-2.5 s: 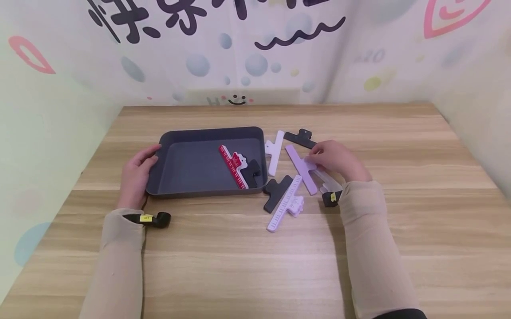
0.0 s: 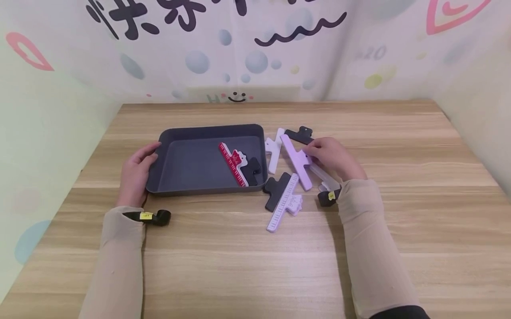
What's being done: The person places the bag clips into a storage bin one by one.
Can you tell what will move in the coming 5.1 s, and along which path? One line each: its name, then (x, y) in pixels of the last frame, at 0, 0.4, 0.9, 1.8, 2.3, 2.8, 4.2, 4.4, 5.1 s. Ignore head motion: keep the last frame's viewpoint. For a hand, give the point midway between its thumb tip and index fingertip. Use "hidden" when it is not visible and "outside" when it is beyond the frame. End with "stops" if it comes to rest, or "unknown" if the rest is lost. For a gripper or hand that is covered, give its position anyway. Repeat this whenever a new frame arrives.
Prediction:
purple bag clip: (297, 161) (297, 158) (295, 152) (290, 141) (280, 144) (272, 143) (254, 150) (252, 153) (250, 156)
right hand: (303, 153) (303, 150) (305, 145) (299, 135) (290, 137) (283, 137) (264, 144) (262, 148) (261, 150)

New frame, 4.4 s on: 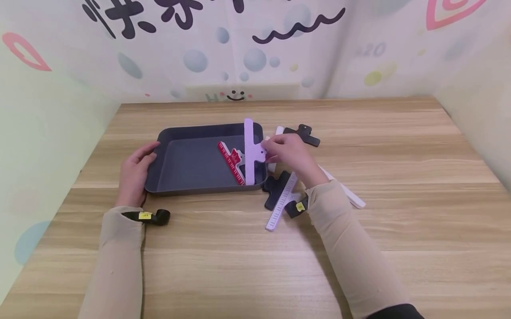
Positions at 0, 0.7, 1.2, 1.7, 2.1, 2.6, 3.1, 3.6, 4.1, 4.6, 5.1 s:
purple bag clip: (251, 152) (249, 155) (249, 159) (244, 160) (240, 160) (239, 160) (233, 163) (230, 165) stops
red piano-pattern clip: (232, 162) (232, 162) (232, 162) (232, 162) (232, 162) (232, 162) (213, 172) stops
right hand: (261, 146) (260, 149) (258, 152) (253, 153) (250, 151) (247, 149) (240, 152) (233, 154) stops

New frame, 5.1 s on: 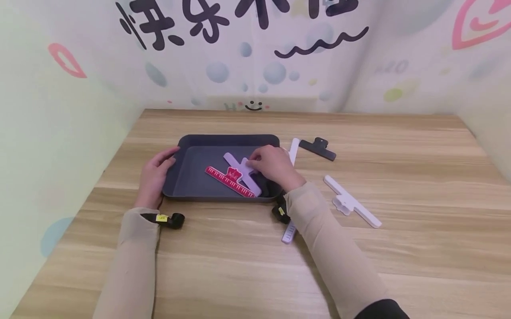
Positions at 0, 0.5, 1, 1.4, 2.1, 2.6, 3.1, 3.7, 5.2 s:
right hand: (247, 163) (249, 162) (249, 162) (249, 163) (251, 161) (261, 150) (291, 136) (311, 132) (317, 135)

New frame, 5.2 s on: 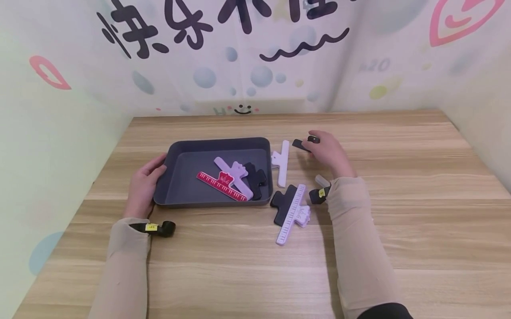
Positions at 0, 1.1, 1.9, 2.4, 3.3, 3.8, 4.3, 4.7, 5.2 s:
black bag clip: (308, 145) (308, 148) (308, 153) (304, 156) (301, 152) (299, 149) (296, 147) (292, 146) (283, 147)
right hand: (305, 136) (308, 142) (309, 148) (307, 151) (305, 147) (303, 143) (300, 142) (296, 140) (286, 140)

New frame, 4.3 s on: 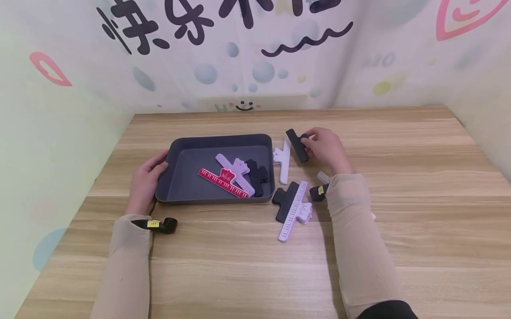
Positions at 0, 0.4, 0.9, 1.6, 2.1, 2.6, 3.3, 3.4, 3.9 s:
black bag clip: (299, 144) (294, 143) (285, 144) (269, 147) (258, 152) (254, 159) (254, 162) stops
right hand: (302, 139) (298, 137) (288, 137) (271, 139) (261, 144) (258, 150) stops

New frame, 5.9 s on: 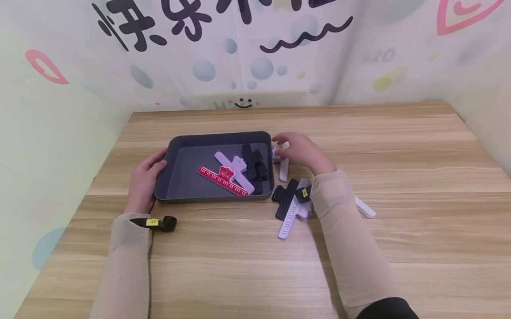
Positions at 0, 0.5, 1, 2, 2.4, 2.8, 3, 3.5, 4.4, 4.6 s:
white bag clip: (283, 156) (283, 158) (285, 160) (292, 159) (293, 156) (296, 153) (296, 152) (297, 150) (289, 142) (286, 140)
right hand: (273, 145) (273, 150) (275, 152) (285, 152) (289, 149) (294, 145) (295, 144) (297, 142) (291, 132) (288, 130)

